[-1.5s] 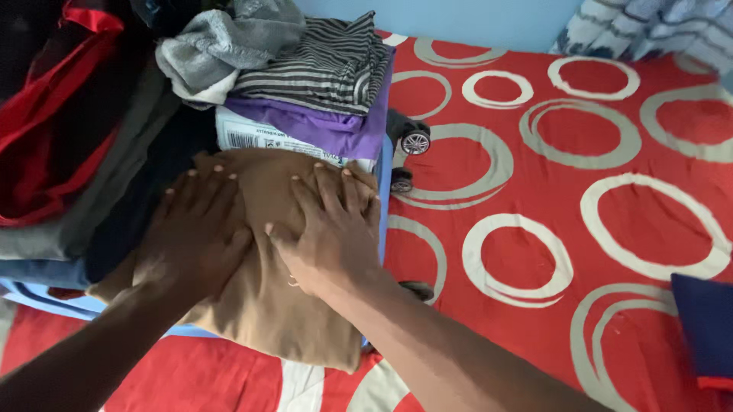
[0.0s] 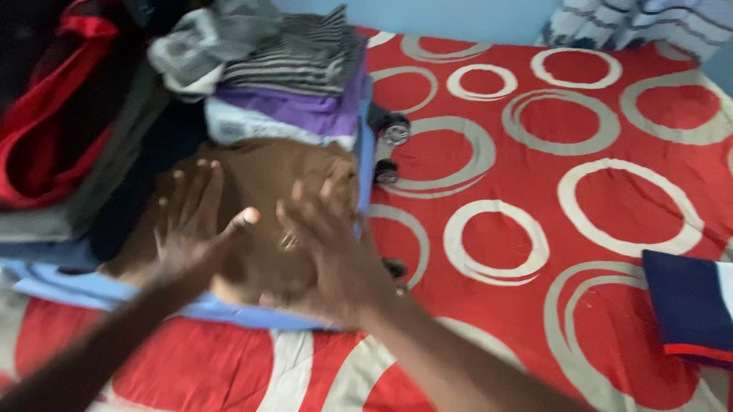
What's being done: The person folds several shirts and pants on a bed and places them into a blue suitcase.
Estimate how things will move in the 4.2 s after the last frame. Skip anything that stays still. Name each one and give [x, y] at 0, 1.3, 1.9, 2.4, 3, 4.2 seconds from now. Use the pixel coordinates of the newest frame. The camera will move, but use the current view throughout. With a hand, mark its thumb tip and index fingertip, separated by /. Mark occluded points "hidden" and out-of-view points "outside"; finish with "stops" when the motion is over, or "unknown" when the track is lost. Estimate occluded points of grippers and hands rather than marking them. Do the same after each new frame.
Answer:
folded navy, white and red garment: [694, 307] outside outside [452, 230] [252, 212] hidden
folded brown shirt: [261, 223] hidden hidden [356, 323] stops
left hand: [258, 256]/[242, 188] [723, 325]/[665, 322] [723, 312]/[687, 294] [373, 221]/[372, 210] [211, 178]/[191, 177] outside/[721, 258]
right hand: [274, 315]/[290, 206] outside outside/[718, 301] [500, 244]/[448, 226] [294, 196]/[295, 189] outside

